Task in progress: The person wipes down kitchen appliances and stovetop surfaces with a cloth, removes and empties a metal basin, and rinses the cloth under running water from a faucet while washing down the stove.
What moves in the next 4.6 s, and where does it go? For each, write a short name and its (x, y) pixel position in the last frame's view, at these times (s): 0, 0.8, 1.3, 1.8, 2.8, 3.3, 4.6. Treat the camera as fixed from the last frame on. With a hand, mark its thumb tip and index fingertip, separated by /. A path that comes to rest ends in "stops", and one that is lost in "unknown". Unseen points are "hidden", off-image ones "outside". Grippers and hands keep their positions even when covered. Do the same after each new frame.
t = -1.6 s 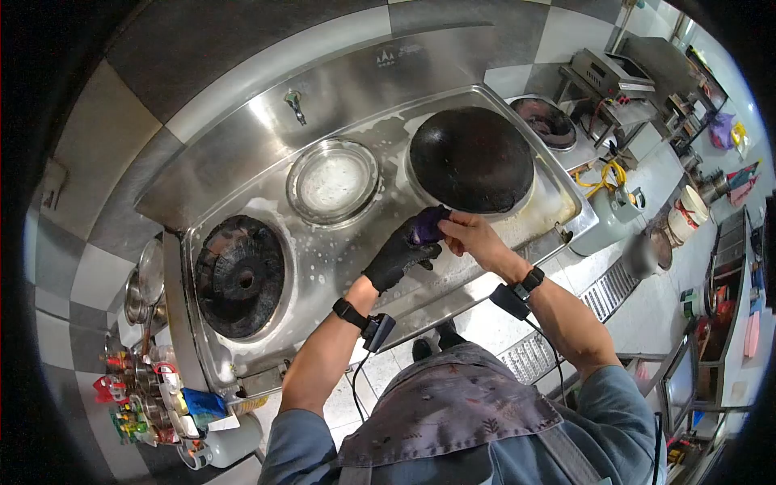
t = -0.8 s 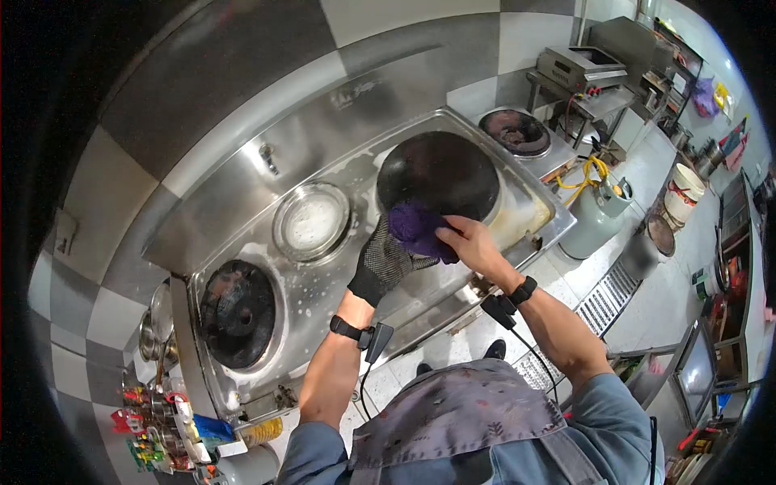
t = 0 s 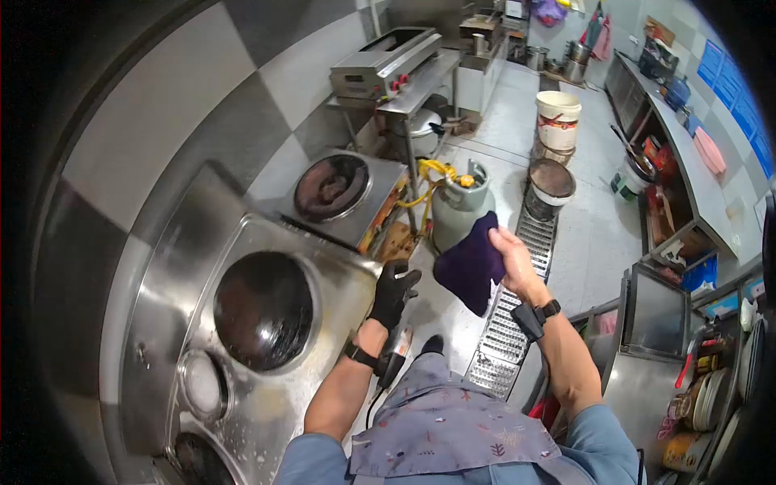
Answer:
purple cloth: (470, 264) (532, 122) (546, 100) (514, 76) (462, 57) (452, 53) (428, 88)
left hand: (417, 274)/(413, 262) (528, 128)/(527, 119) (499, 72)/(523, 77) (497, 70)/(496, 74) (442, 89)/(445, 93) (449, 82)/(452, 85) (462, 107)/(462, 108)
right hand: (491, 232)/(482, 228) (524, 125)/(519, 122) (535, 100)/(533, 96) (507, 78)/(505, 76) (461, 59)/(462, 60) (448, 53)/(450, 54) (429, 88)/(426, 90)

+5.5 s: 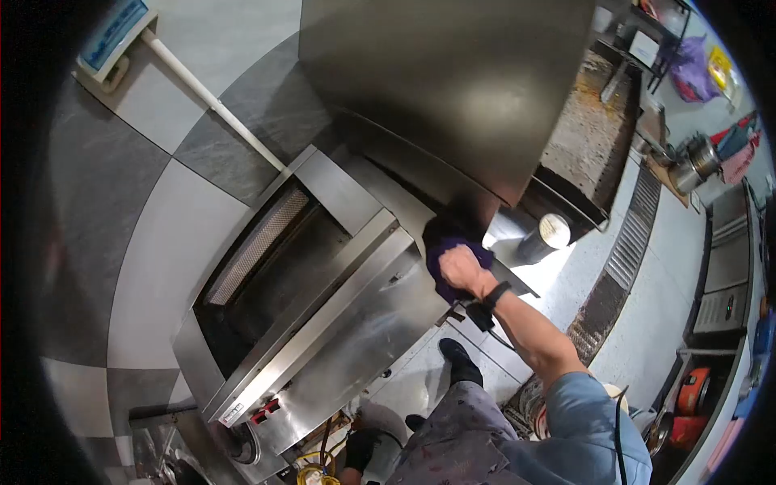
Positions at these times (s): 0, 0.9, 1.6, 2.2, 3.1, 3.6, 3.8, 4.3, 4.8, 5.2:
purple cloth: (453, 257) (422, 284) (295, 399) (311, 385) (269, 449) (295, 408) (305, 391) (426, 282) (370, 348) (286, 434)
left hand: (375, 439)/(375, 434) (370, 456)/(370, 453) outside outside outside outside outside outside outside outside
right hand: (442, 269)/(448, 269) (428, 287)/(415, 282) (308, 392)/(298, 376) (308, 396)/(311, 388) (276, 460)/(276, 457) (302, 420)/(299, 415) (313, 406)/(307, 396) (429, 305)/(432, 295) (374, 363)/(375, 357) (290, 439)/(290, 436)

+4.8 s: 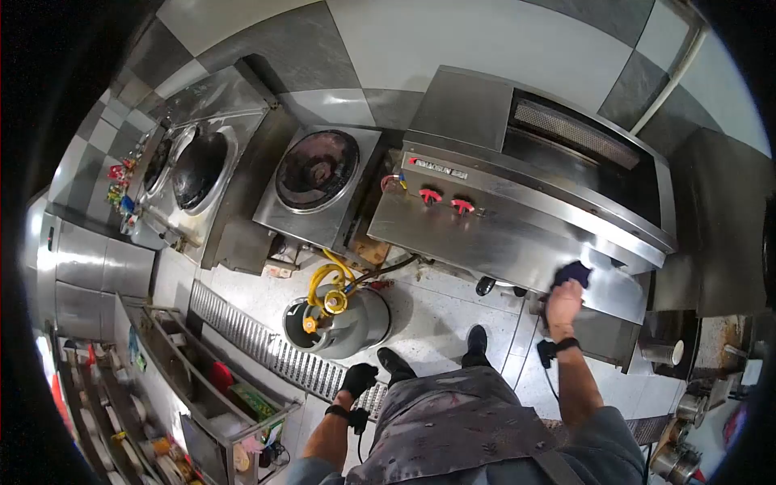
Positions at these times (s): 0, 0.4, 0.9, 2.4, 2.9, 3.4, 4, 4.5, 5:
purple cloth: (571, 276) (432, 238) (438, 118) (483, 82) (396, 154) (220, 292) (217, 284) (248, 247) (322, 199)
left hand: (375, 378)/(375, 374) (304, 404)/(303, 403) (295, 389)/(298, 392) (323, 369)/(322, 372) (284, 361)/(288, 367) (219, 310)/(223, 299) (214, 290)/(221, 287) (211, 267)/(215, 260) (225, 243)/(230, 242)
right hand: (558, 286)/(562, 284) (428, 245)/(429, 243) (435, 114)/(436, 95) (492, 93)/(493, 83) (398, 178)/(405, 173) (225, 277)/(220, 277) (217, 280)/(223, 279) (250, 239)/(256, 236) (318, 207)/(325, 195)

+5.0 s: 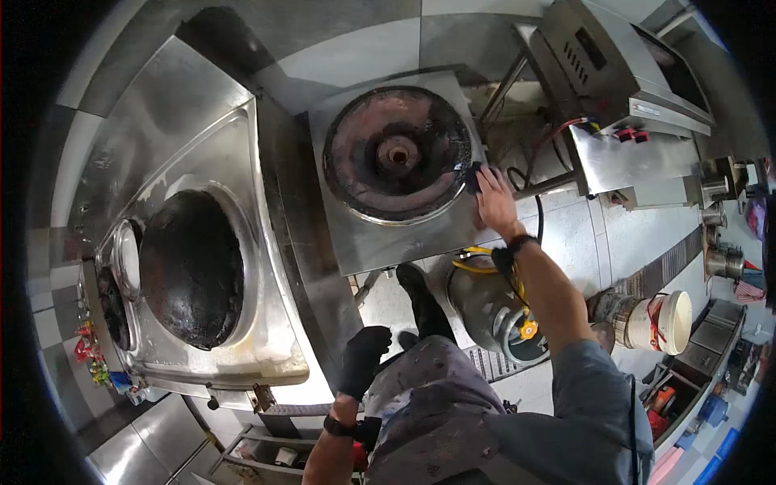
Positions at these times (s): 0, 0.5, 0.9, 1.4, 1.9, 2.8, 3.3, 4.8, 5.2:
purple cloth: (477, 179) (373, 241) (394, 249) (480, 155) (430, 69) (420, 67) (307, 108) (241, 242) (291, 365)
left hand: (382, 342)/(389, 333) (370, 345)/(377, 340) (360, 357)/(368, 351) (364, 277)/(364, 274) (344, 263)/(332, 251) (349, 247)/(327, 233) (345, 259)/(327, 248) (330, 420)/(326, 407) (302, 416)/(301, 403)
right hand: (478, 192)/(479, 171) (347, 265)/(365, 237) (394, 270)/(383, 254) (489, 160)/(484, 149) (439, 82)/(422, 73) (410, 72)/(408, 68) (306, 140)/(303, 129) (269, 272)/(248, 259) (327, 401)/(304, 393)

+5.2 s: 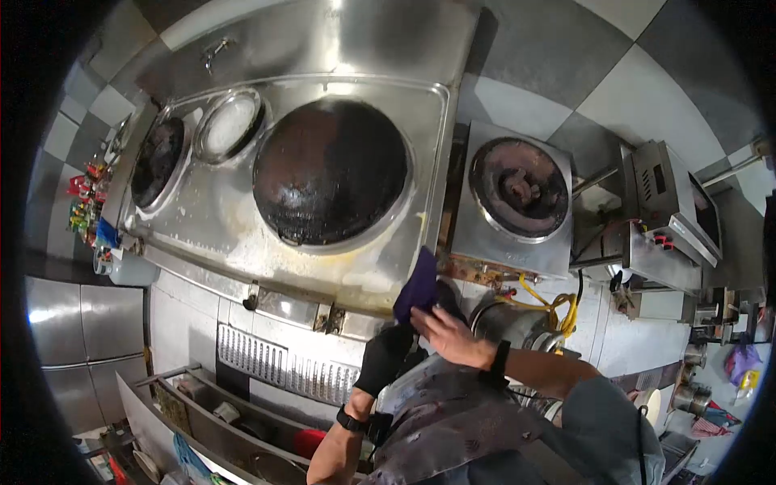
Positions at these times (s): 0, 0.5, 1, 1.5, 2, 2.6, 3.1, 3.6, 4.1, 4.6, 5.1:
purple cloth: (418, 289) (445, 142) (448, 8) (409, 30) outside (385, 39) (296, 27) (362, 61) (439, 117) (408, 271) (373, 336)
left hand: (406, 341)/(415, 326) (429, 285)/(429, 277) (431, 233)/(432, 229) (420, 225)/(418, 218) (391, 223)/(392, 217) (391, 219)/(393, 216) (398, 234)/(398, 229) (404, 231)/(402, 225) (400, 269)/(399, 263) (345, 355)/(345, 348) (280, 412)/(279, 405)
right hand: (431, 336)/(416, 319) (459, 149)/(450, 139) (448, 24)/(435, 13) (416, 48)/(398, 41) outside (396, 46)/(379, 45) (307, 32)/(296, 35) (373, 70)/(364, 68) (446, 110)/(433, 102) (419, 286)/(405, 269) (369, 333)/(365, 319)

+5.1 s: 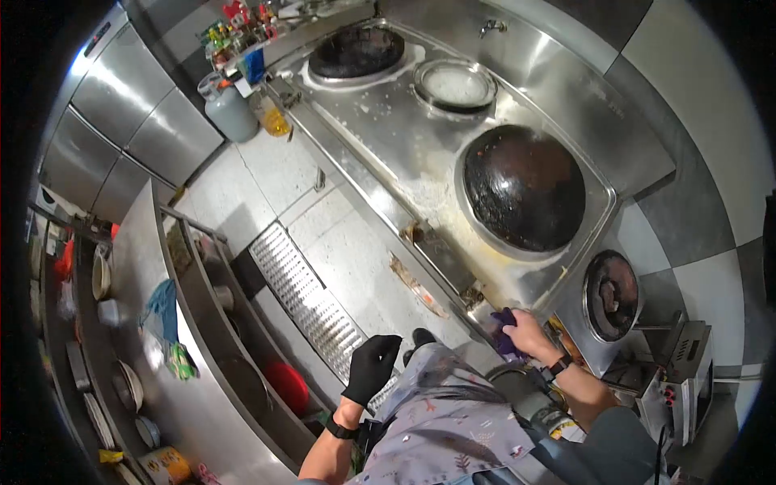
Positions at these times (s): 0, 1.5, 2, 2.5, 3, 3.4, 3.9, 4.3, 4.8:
purple cloth: (506, 331) (515, 282) (425, 194) (371, 139) (312, 86) (350, 88) (493, 220) (484, 257) (441, 153)
left hand: (396, 346)/(398, 340) (356, 174)/(364, 174) (321, 127)/(326, 128) (289, 120)/(294, 118) (285, 107)/(290, 105) (309, 117)/(318, 112) (360, 136)/(366, 137) (369, 145)/(375, 148) (341, 130)/(350, 131)
right hand: (507, 326)/(508, 314) (498, 284)/(504, 277) (422, 192)/(433, 188) (362, 138)/(376, 132) (317, 86)/(319, 82) (356, 91)/(359, 85) (497, 226)/(505, 217) (468, 257)/(474, 258) (418, 153)/(436, 150)

